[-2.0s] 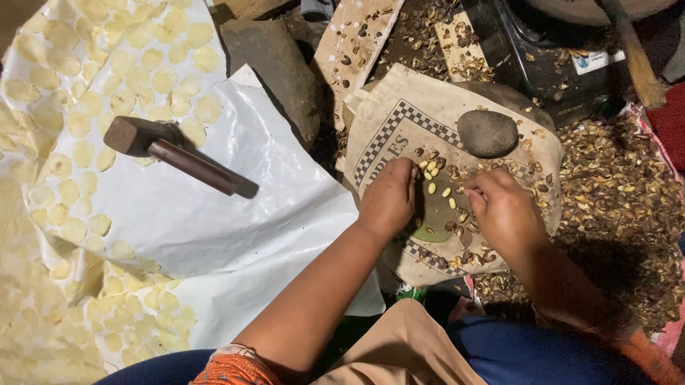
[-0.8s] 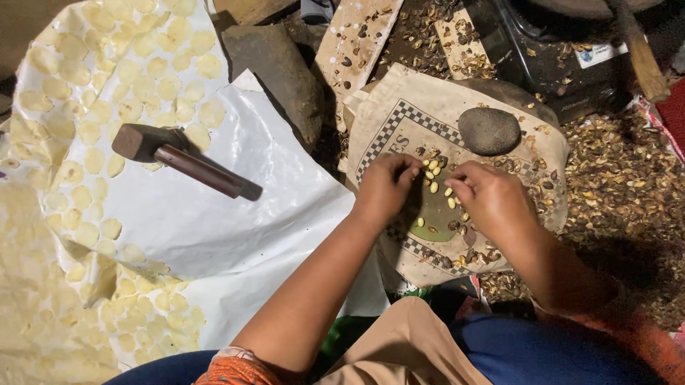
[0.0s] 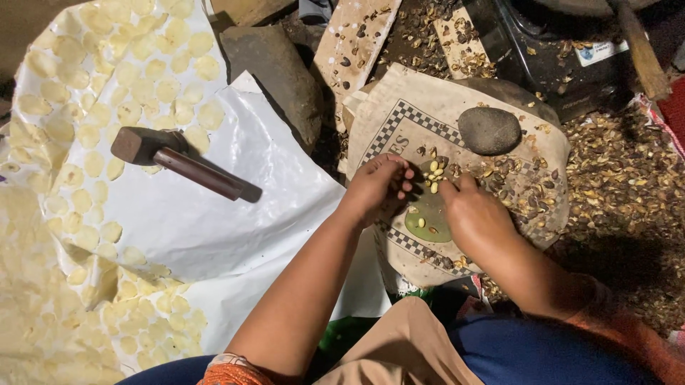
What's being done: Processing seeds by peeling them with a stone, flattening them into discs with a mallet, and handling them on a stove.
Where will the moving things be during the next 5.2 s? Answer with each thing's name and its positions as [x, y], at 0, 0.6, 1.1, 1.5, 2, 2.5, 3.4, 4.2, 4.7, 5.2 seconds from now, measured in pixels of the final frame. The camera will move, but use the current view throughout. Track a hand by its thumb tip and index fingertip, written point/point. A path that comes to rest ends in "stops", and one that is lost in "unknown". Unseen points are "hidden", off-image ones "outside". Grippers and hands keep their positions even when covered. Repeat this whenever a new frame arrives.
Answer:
brown square-headed mallet: [171, 158] [171, 158] [171, 158] [171, 158] [171, 158] [171, 158] [173, 215] [174, 225] [146, 228] [174, 226]
handful of pale peeled seeds: [435, 174] [441, 171] [400, 190] [408, 197] [398, 190] [272, 109] hidden hidden [215, 194] [215, 194]
left hand: [400, 163]/[406, 166] [425, 220]/[428, 214] [397, 166]/[416, 170] [404, 172]/[419, 176] [392, 159]/[416, 142] [254, 83]/[288, 79] [189, 184]/[182, 181] [198, 189]/[182, 186] [216, 189]/[208, 179] [194, 194]/[159, 185]
right hand: [453, 205]/[447, 191] [467, 189]/[464, 188] [452, 183]/[456, 173] [445, 176]/[441, 172] [458, 174]/[454, 160] [525, 115]/[513, 99] [274, 176]/[287, 151] [267, 187]/[287, 167] [255, 178]/[283, 169] [262, 187]/[284, 166]

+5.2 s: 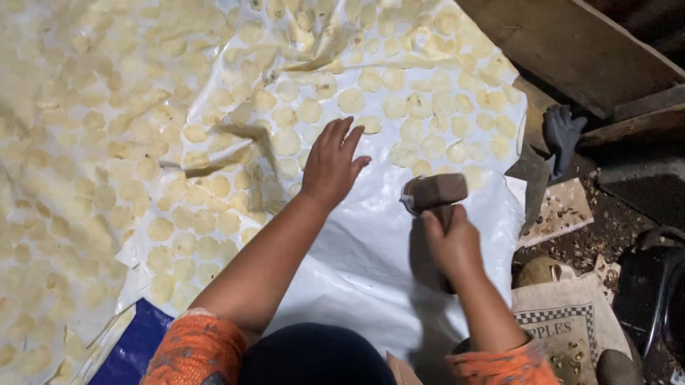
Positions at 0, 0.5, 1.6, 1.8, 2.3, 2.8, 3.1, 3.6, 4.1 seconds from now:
brown square-headed mallet: [440, 212] [459, 201] [445, 183] [421, 209] [421, 200] [426, 180] [414, 208] [428, 154] [403, 160]
left hand: [367, 160]/[361, 128] [352, 140]/[352, 133] [345, 152]/[344, 144] [340, 154]/[342, 151] [368, 167]/[378, 160] [343, 149]/[347, 145] [342, 151]/[344, 144] [363, 156]/[364, 138] [350, 168]/[350, 157]
right hand: [424, 216]/[445, 219] [444, 210]/[462, 214] [433, 187]/[458, 193] [413, 216]/[429, 215] [413, 210]/[435, 207] [414, 188]/[437, 196] [415, 215]/[428, 205] [424, 168]/[424, 175] [398, 167]/[418, 160]

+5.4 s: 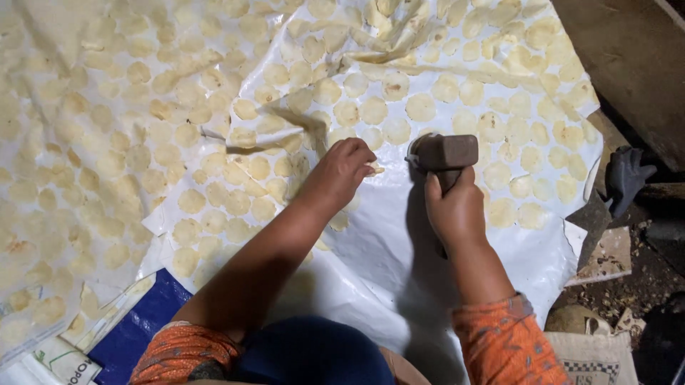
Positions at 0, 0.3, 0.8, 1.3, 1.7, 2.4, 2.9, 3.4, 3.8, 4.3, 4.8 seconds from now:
brown square-headed mallet: [448, 175] [465, 177] [466, 247] [453, 219] [505, 217] [449, 214] [460, 203] [541, 176] [436, 173] [470, 177] [435, 177]
left hand: [371, 169]/[373, 161] [376, 168]/[378, 162] [395, 188]/[390, 184] [397, 172]/[402, 163] [385, 174]/[392, 171] [341, 160]/[355, 147] [370, 172]/[379, 169] [394, 171]/[402, 142] [368, 175]/[371, 169] [386, 158]/[389, 141] [333, 242]/[329, 228]
right hand: [436, 177]/[454, 173] [443, 182]/[469, 180] [453, 255]/[469, 249] [440, 226]/[460, 223] [484, 218]/[494, 227] [437, 222]/[459, 216] [444, 217]/[463, 215] [508, 178]/[520, 164] [415, 182]/[436, 189] [450, 197]/[460, 178] [420, 185]/[442, 178]

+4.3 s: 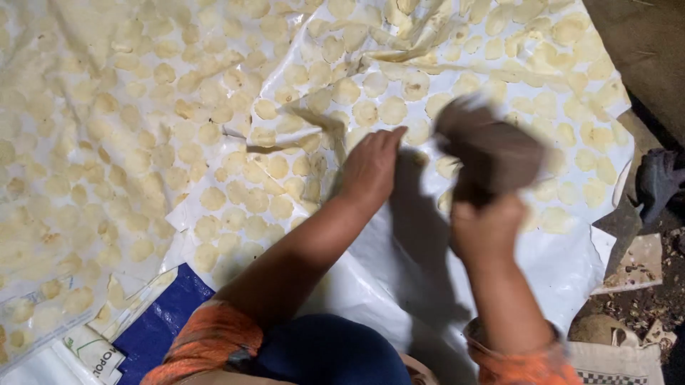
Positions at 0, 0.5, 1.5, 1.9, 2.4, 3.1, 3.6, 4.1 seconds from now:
brown square-headed mallet: [487, 171] [450, 171] [624, 153] [446, 175] [479, 216] [479, 216] [498, 217] [553, 272]
white plastic sheet with flattened seed discs: [426, 182] [426, 182] [426, 182] [426, 182] [430, 166] [454, 151] [497, 185] [489, 171]
left hand: [400, 150]/[404, 133] [344, 234]/[341, 220] [423, 150]/[425, 145] [282, 122]/[282, 110] [281, 62]/[270, 50] outside [460, 158]/[456, 112] [475, 95]/[474, 53]
right hand: [465, 190]/[476, 171] [435, 178]/[457, 172] [589, 149]/[565, 121] [434, 181]/[452, 187] [589, 194]/[576, 196] [665, 201]/[661, 199] [496, 230]/[506, 223] [533, 275]/[557, 282]

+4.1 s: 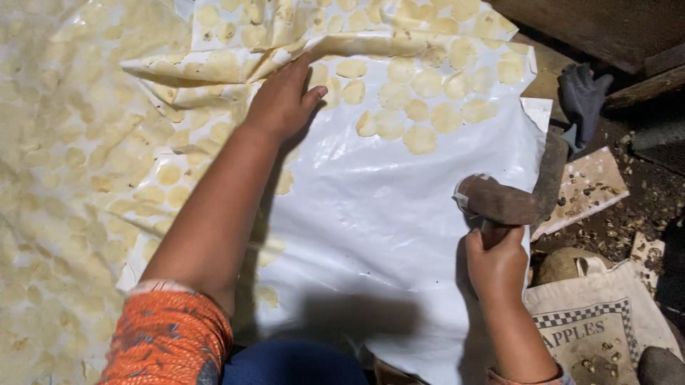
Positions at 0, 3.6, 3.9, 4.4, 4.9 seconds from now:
brown square-headed mallet: [497, 219] outside stops
white plastic sheet with flattened seed discs: [348, 155] [520, 226] stops
left hand: [325, 92]/[309, 57] [270, 244]/[268, 221] [292, 267]/[303, 260] [289, 266]/[300, 261] [290, 275]/[300, 268]
right hand: [473, 230]/[502, 228] outside outside outside outside

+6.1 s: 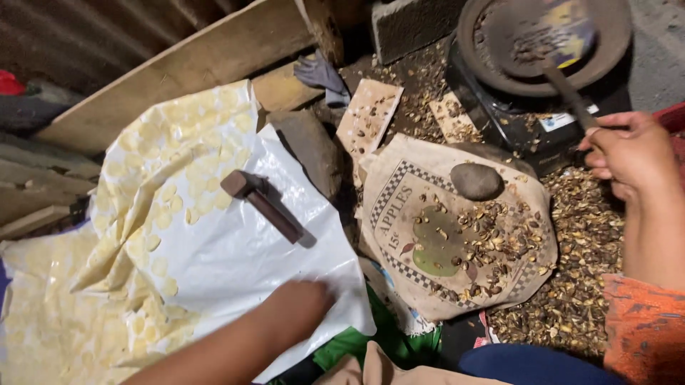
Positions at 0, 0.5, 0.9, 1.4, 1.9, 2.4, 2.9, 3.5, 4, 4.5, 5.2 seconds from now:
rounded grey stone: [476, 181] [476, 181] [476, 181] [461, 201] [450, 216] [445, 237] [438, 222] [433, 212] [431, 216] [430, 219] [411, 209]
perforated metal ladle with wooden handle: [548, 64] [533, 96] [501, 134] [544, 103] stops
scoop of dark roasted seeds: [532, 50] [512, 81] [470, 155] [427, 234] stops
left hand: [332, 297]/[335, 289] [453, 241]/[461, 229] [454, 232]/[428, 195] [430, 245]/[430, 234] [440, 247]/[433, 229] [442, 246]/[434, 239] [438, 243]/[430, 237] [435, 234]/[431, 228] [435, 237]/[430, 229] [435, 236]/[429, 230] [413, 235]/[412, 222]
right hand: [593, 135]/[604, 123] [618, 184]/[626, 164] [619, 223]/[624, 194] [475, 220]/[471, 192] [463, 242]/[461, 219] [459, 253]/[460, 231] [450, 239]/[452, 220] [452, 233]/[455, 206] [449, 237]/[448, 215] [448, 239]/[447, 215] [433, 231]/[431, 208]

